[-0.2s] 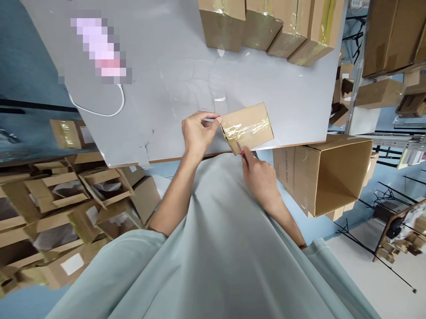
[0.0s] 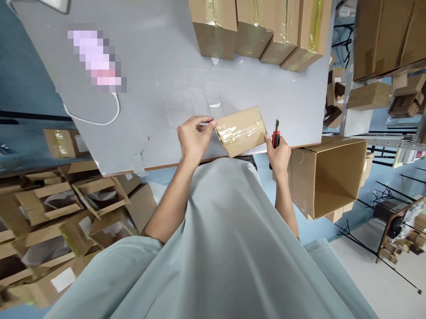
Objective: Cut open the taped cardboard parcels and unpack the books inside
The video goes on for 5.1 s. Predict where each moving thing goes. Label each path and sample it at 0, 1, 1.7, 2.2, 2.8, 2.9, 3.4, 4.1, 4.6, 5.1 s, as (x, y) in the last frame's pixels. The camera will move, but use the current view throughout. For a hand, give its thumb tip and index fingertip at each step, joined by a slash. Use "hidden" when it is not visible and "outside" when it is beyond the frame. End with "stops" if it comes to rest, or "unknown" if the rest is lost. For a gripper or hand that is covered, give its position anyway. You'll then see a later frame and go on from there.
small taped cardboard parcel: (241, 131) (228, 135) (226, 135) (228, 136) (228, 136) (229, 137) (229, 138) (230, 139) (229, 138) (227, 138)
red and black utility knife: (276, 139) (259, 147) (256, 145) (256, 151) (255, 147) (256, 155) (257, 156) (254, 157) (255, 143) (258, 163)
left hand: (214, 123)/(214, 120) (246, 137)/(249, 132) (247, 138)/(249, 133) (247, 140)/(251, 132) (247, 139)/(250, 131) (247, 139)/(250, 132) (247, 140)/(249, 134) (247, 140)/(249, 134) (248, 140)/(249, 134) (242, 140)/(243, 131)
right hand: (267, 136)/(268, 142) (257, 145)/(256, 140) (255, 144)/(253, 141) (255, 151)/(254, 154) (254, 148)/(254, 152) (255, 157)/(256, 159) (256, 157)/(257, 159) (255, 158)/(255, 159) (253, 144)/(254, 145) (258, 162)/(258, 161)

